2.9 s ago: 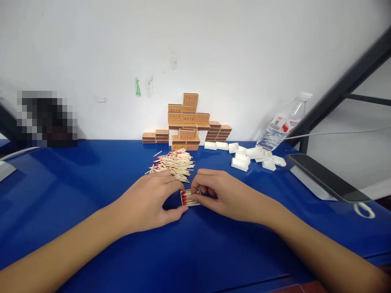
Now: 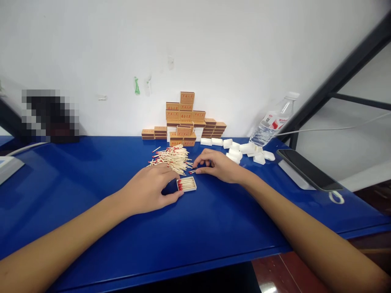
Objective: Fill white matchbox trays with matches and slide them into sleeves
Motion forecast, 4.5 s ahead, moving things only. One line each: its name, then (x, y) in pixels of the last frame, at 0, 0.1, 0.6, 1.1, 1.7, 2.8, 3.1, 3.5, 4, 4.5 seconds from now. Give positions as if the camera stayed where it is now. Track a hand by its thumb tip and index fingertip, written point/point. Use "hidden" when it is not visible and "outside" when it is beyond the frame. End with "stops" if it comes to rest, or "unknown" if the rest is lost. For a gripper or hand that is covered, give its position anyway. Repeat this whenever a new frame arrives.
white matchbox tray full of matches: (187, 185) (187, 184) (187, 183) (187, 183) (188, 184) (189, 185) (189, 185) (189, 185) (194, 164) (195, 161)
brown matchbox sleeve: (221, 125) (221, 125) (221, 125) (221, 125) (221, 125) (219, 125) (208, 128) (173, 154) (173, 155) (176, 159)
red-tipped matchstick: (195, 171) (195, 170) (187, 178) (187, 180) hidden hidden hidden hidden hidden hidden
left hand: (181, 191)/(176, 185) (181, 191)/(176, 185) (181, 189)/(179, 182) (181, 190)/(176, 183) (182, 191)/(178, 184) (183, 187)/(184, 171) (175, 165)/(170, 145) (171, 163)/(168, 151) (172, 166)/(170, 158) (171, 167)/(173, 154)
right hand: (195, 171)/(194, 169) (196, 171)/(198, 171) (191, 175)/(194, 179) (190, 179)/(192, 181) (191, 178)/(192, 180) (223, 118)/(227, 123) (214, 125)/(219, 134) (187, 186)/(188, 168) (198, 171)/(196, 160) (199, 167)/(193, 154)

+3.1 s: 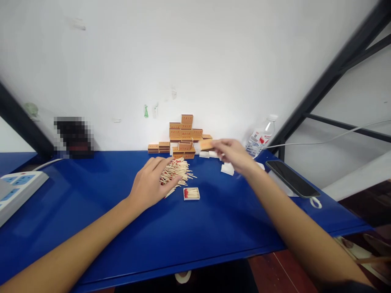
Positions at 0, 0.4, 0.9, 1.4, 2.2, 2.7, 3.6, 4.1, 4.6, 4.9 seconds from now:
white matchbox tray full of matches: (192, 194) (192, 194) (196, 175) (196, 173) (196, 169) (197, 166) stops
brown matchbox sleeve: (206, 144) (178, 167) (179, 168) (181, 171) (181, 170) (181, 170) (181, 169) stops
left hand: (180, 176)/(176, 160) (176, 175)/(173, 165) (177, 178)/(175, 170) (177, 178)/(177, 167) stops
right hand: (211, 142)/(216, 149) (190, 194)/(191, 179) (199, 181)/(197, 171) (200, 178)/(194, 167) (198, 174)/(195, 162) (199, 172)/(196, 161) stops

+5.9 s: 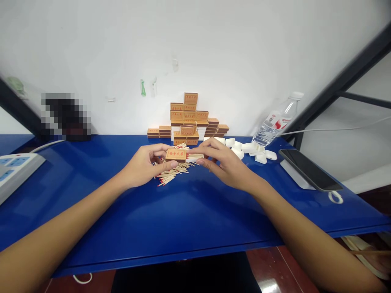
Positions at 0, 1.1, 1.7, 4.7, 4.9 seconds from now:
brown matchbox sleeve: (177, 155) (176, 157) (179, 161) (152, 128) (152, 128)
left hand: (180, 165)/(180, 154) (181, 167)/(182, 155) (184, 171)/(186, 159) (166, 154)/(163, 152) (167, 156)/(164, 154)
right hand: (200, 161)/(186, 152) (196, 165)/(188, 157) (192, 169)/(188, 157) (254, 105)/(249, 108) (223, 129)/(223, 131)

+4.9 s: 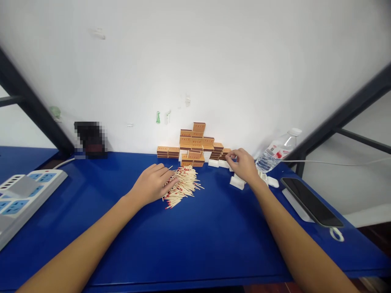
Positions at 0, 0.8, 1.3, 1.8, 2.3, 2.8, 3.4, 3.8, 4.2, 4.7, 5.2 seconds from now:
white matchbox tray: (224, 164) (225, 163) (197, 211) (195, 206) (194, 200) (196, 202) (201, 217) (212, 241) (215, 246) (214, 244) (211, 241)
pair of red-tipped matchsticks: hidden hidden hidden (201, 186) (196, 197) (195, 204) (200, 220) (211, 246) (214, 249) (213, 246) (210, 242)
left hand: (178, 179)/(175, 176) (180, 181)/(175, 178) (195, 222)/(190, 202) (191, 211)/(187, 201) (189, 205)/(182, 198) (191, 207)/(187, 198) (197, 223)/(189, 212) (205, 252)/(196, 236) (209, 258)/(199, 240) (208, 256)/(197, 238) (205, 249)/(197, 234)
right hand: (229, 154)/(230, 155) (227, 166)/(226, 168) (205, 183)/(206, 186) (208, 185)/(208, 187) (201, 195)/(205, 198) (198, 201)/(201, 204) (188, 191)/(198, 187) (186, 197)/(184, 189) (180, 197)/(182, 192) (178, 201)/(180, 202) (183, 200)/(188, 200)

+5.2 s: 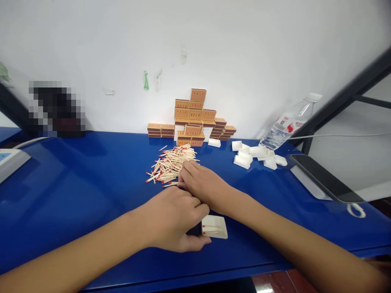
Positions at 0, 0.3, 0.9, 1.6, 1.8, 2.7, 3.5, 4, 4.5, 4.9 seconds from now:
white matchbox tray: (214, 227) (203, 206) (192, 183) (190, 175) (190, 174) (191, 169) (191, 170) (188, 168) (178, 147) (172, 141)
pair of red-tipped matchsticks: (212, 229) (202, 209) hidden hidden hidden hidden hidden hidden hidden hidden
small bunch of red-tipped matchsticks: (173, 185) (192, 176) (193, 181) (193, 177) (192, 175) (192, 171) (192, 175) hidden hidden hidden
red-tipped matchstick: hidden hidden hidden hidden hidden hidden (194, 197) (191, 189) hidden hidden
left hand: (206, 237)/(195, 221) (197, 216)/(187, 203) (187, 190)/(180, 181) (188, 182)/(181, 172) (187, 182)/(182, 171) (191, 177)/(185, 166) (191, 179)/(186, 168) (187, 174)/(183, 165) (177, 154)/(171, 147) (169, 147)/(163, 140)
right hand: (177, 182)/(183, 183) (196, 173)/(199, 176) (202, 176)/(205, 180) (201, 177)/(210, 179) (204, 177)/(207, 181) (201, 171)/(202, 170) (197, 173)/(200, 176) (195, 188)/(200, 193) (195, 176)/(190, 175) (170, 186)/(166, 179)

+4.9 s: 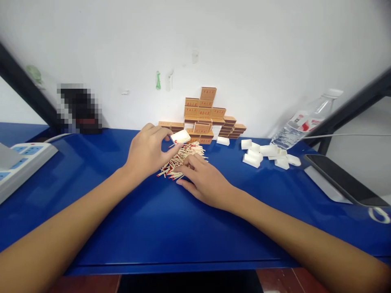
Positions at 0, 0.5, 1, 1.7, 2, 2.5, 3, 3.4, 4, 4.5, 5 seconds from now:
white matchbox tray: (181, 138) (184, 144) (191, 153) (195, 159) (196, 161) (197, 161) (195, 161) (202, 171) (200, 165) (196, 157) (196, 159)
bunch of red-tipped matchsticks: (176, 175) (181, 182) (198, 178) (201, 178) (201, 180) (201, 182) (208, 169) (204, 168) (202, 165) (198, 157) (198, 159)
left hand: (179, 143)/(173, 137) (182, 149)/(176, 144) (190, 158)/(183, 151) (194, 166)/(189, 157) (196, 167)/(189, 158) (196, 167)/(190, 159) (193, 168)/(189, 159) (201, 179)/(195, 171) (199, 171)/(193, 160) (196, 164)/(189, 152) (195, 165)/(188, 156)
right hand: (179, 180)/(175, 173) (187, 181)/(188, 178) (203, 178)/(206, 180) (207, 178)/(211, 182) (208, 181)/(213, 184) (206, 183)/(211, 187) (214, 170)/(218, 175) (210, 166)/(211, 172) (218, 148)/(216, 152) (210, 168)/(215, 168) (211, 173)/(215, 178)

